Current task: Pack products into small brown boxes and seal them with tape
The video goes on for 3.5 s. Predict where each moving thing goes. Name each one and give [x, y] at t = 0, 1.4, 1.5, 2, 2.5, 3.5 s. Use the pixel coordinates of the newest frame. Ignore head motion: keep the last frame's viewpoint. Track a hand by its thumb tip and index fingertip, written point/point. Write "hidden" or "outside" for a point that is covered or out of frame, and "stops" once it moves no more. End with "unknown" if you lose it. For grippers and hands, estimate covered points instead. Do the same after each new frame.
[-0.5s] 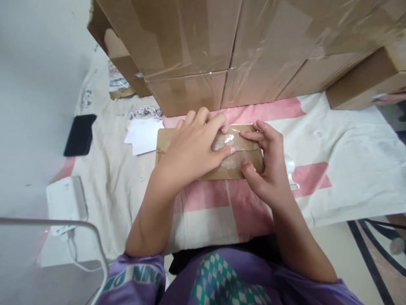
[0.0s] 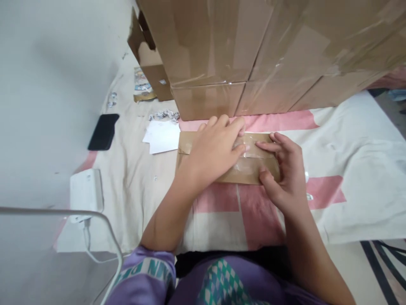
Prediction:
small taped brown box: [230, 158] [191, 189] stops
small blue and white stickers: [112, 100] [121, 89] [102, 75] [286, 198] [268, 172] [253, 155]
left hand: [243, 145]/[240, 139] [125, 89]/[128, 94] [99, 74]/[103, 81] [268, 190]/[262, 195] [254, 169]/[253, 161] [242, 152]/[252, 139]
right hand: [259, 168]/[275, 134] [244, 149]/[247, 142] [252, 149]/[250, 146] [270, 198]/[266, 210] [331, 159]/[327, 173] [252, 164]/[250, 162]

